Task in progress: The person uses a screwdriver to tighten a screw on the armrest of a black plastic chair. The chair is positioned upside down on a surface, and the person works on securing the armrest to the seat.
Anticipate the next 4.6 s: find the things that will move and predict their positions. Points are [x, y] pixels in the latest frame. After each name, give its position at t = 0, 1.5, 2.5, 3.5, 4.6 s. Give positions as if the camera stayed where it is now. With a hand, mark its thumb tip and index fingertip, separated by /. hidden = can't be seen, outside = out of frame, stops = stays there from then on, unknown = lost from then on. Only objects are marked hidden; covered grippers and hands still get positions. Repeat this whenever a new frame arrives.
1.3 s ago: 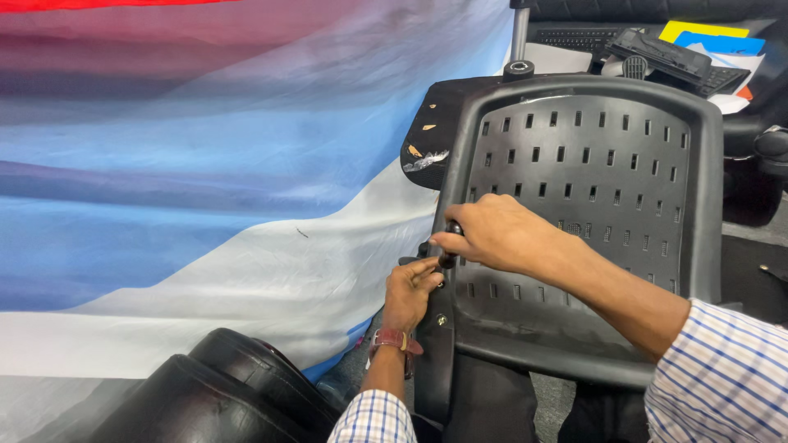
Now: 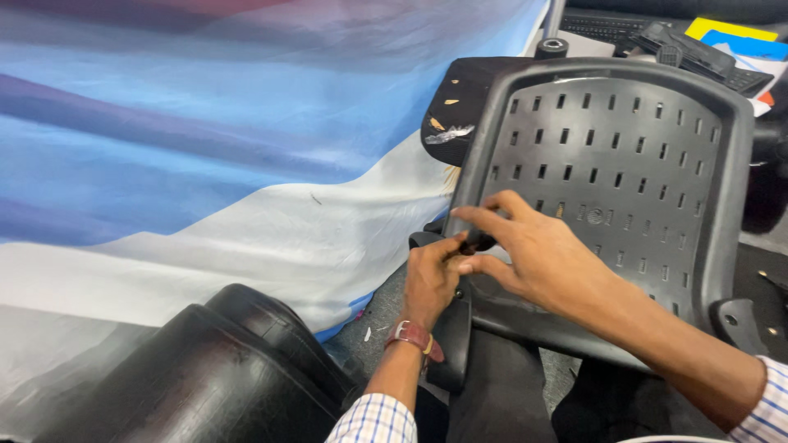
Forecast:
black-handled screwdriver: [469, 244] [506, 245] [505, 249] [501, 232] [481, 233]
left hand: [463, 256]/[466, 233] [497, 265]/[500, 241] [499, 263]/[506, 252] [500, 262]/[491, 232] [445, 269]/[453, 283]
right hand: [469, 263]/[468, 219] [500, 252]/[523, 217] [497, 264]/[478, 238] [475, 228]/[512, 214] [474, 234]/[494, 212]

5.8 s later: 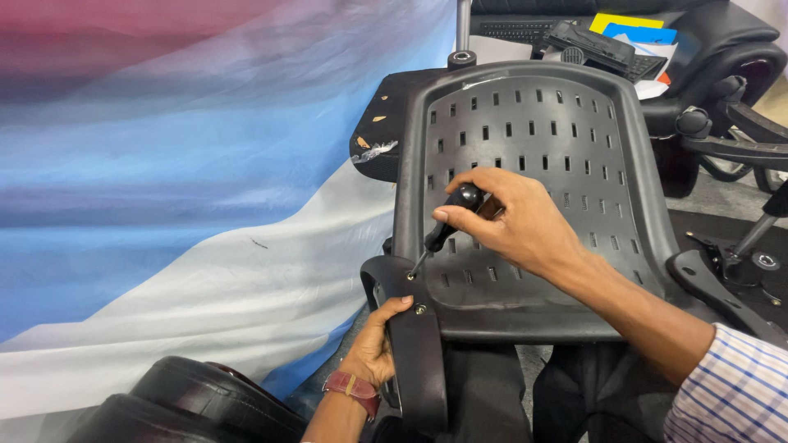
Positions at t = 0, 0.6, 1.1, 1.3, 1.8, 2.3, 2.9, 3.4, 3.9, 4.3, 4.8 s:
black-handled screwdriver: [443, 228] [447, 225] [446, 209] [440, 205] [424, 208] [408, 210] [408, 196] [401, 198] [403, 193] stops
black plastic chair seat with armrests: [529, 204] [537, 199] [547, 188] [542, 191] [534, 195] stops
left hand: [410, 299]/[422, 304] [414, 291]/[427, 293] [410, 269]/[429, 269] [409, 275]/[426, 269] [406, 274]/[422, 276] [415, 240]/[416, 222] [422, 239]/[420, 227] [411, 230]/[408, 225] [414, 213]/[404, 190] [416, 211]/[409, 181] [427, 216]/[410, 193]
right hand: [440, 216]/[453, 196] [439, 223]/[451, 191] [433, 211]/[440, 170] [435, 203]/[440, 149] [418, 202]/[420, 156] [399, 205]/[397, 153] [406, 178]/[399, 134] [395, 179]/[386, 139] [389, 177]/[388, 143] [396, 172]/[383, 133] [397, 177]/[397, 129]

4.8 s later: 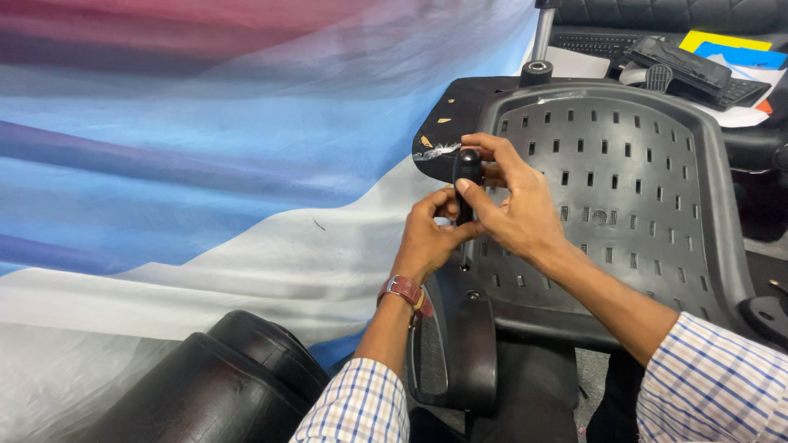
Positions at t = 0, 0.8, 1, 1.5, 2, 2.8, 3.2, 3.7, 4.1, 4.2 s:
black-handled screwdriver: [467, 199] [468, 200] [471, 202] [473, 204] [477, 201] [483, 212] [480, 202] stops
left hand: [487, 226]/[472, 202] [473, 216]/[475, 195] [483, 227]/[468, 211] [486, 237]/[474, 210] [491, 224]/[491, 201] [498, 244]/[479, 223] [485, 221]/[486, 203] [491, 224]/[478, 196] [490, 236]/[461, 219] [493, 233]/[467, 208]
right hand: [462, 185]/[468, 141] [464, 183]/[462, 152] [452, 194]/[467, 155] [484, 178]/[474, 152] [479, 178]/[483, 143] [468, 198]/[488, 163] [463, 191]/[495, 149] [469, 186]/[474, 142] [461, 187]/[494, 153] [461, 180]/[491, 145]

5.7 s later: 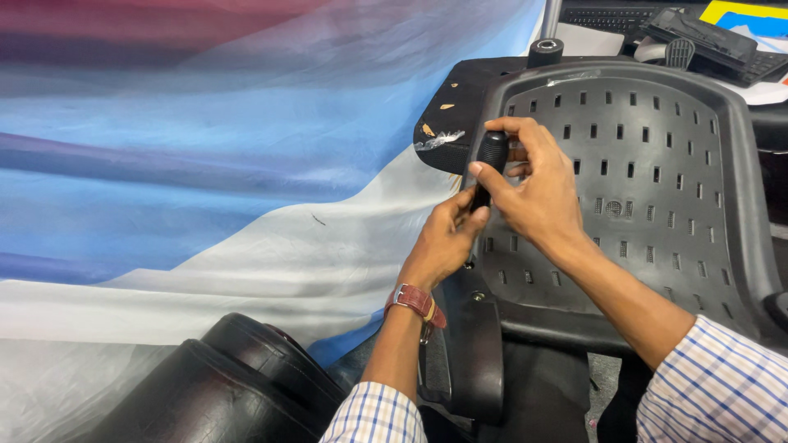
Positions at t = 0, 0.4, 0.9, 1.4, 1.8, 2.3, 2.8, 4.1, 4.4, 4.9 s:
black-handled screwdriver: [483, 188] [474, 197] [478, 203] [483, 201] [476, 204] [475, 209] [477, 207] [478, 201] [474, 207] [480, 202]
left hand: [490, 211]/[486, 189] [489, 230]/[460, 217] [490, 231]/[475, 218] [483, 214]/[485, 192] [493, 223]/[464, 196] [486, 227]/[464, 214] [482, 228]/[483, 217] [487, 216]/[477, 195] [478, 204]/[455, 205] [479, 220]/[485, 209]
right hand: [476, 167]/[492, 127] [466, 176]/[476, 139] [461, 177]/[486, 147] [478, 179]/[479, 146] [468, 183]/[486, 147] [462, 191]/[472, 153] [462, 192]/[483, 152] [483, 178]/[481, 139] [463, 188]/[470, 151] [487, 185]/[488, 146]

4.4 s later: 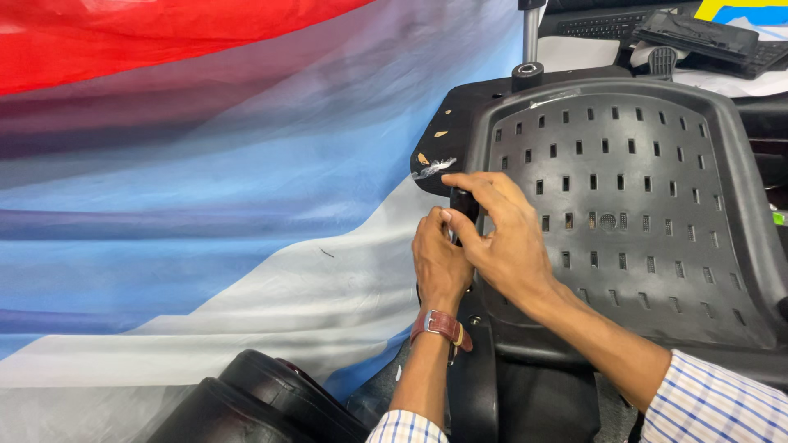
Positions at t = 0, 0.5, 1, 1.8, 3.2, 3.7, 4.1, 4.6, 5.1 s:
black-handled screwdriver: [464, 228] [471, 222] [464, 224] [467, 227] [473, 223] [478, 226] [470, 230] [472, 231] [499, 237]
left hand: [473, 222]/[450, 225] [474, 238]/[481, 227] [478, 246]/[458, 209] [467, 248]/[480, 227] [482, 241]/[483, 220] [506, 247]/[477, 232] [489, 245]/[491, 229] [485, 250]/[493, 232] [495, 260]/[488, 234]
right hand: [445, 213]/[447, 177] [471, 207]/[469, 169] [457, 209]/[460, 168] [446, 223]/[461, 184] [460, 212]/[479, 180] [457, 207]/[492, 191] [457, 216]/[442, 197] [471, 226]/[460, 204] [469, 206]/[530, 208]

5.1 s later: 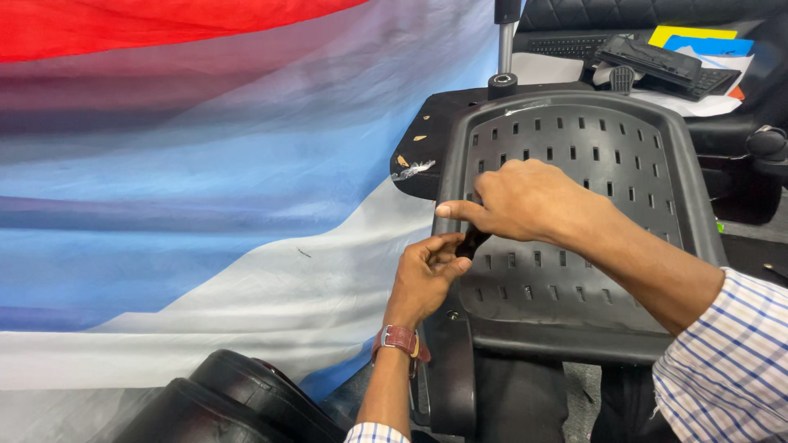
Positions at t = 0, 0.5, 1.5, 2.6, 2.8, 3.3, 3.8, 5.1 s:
black-handled screwdriver: [473, 240] [465, 234] [449, 235] [447, 234] [451, 231] [452, 228] [455, 241] [474, 240]
left hand: [469, 263]/[462, 239] [476, 252]/[474, 234] [464, 253]/[462, 237] [471, 247]/[461, 221] [475, 257]/[455, 242] [459, 248]/[457, 221] [481, 260]/[450, 236] [493, 263]/[464, 245]
right hand: [447, 209]/[501, 213] [455, 205]/[483, 197] [449, 229]/[426, 221] [458, 221]/[432, 210] [433, 243]/[407, 196] [466, 211]/[431, 207] [436, 236]/[449, 208] [446, 197]/[519, 223]

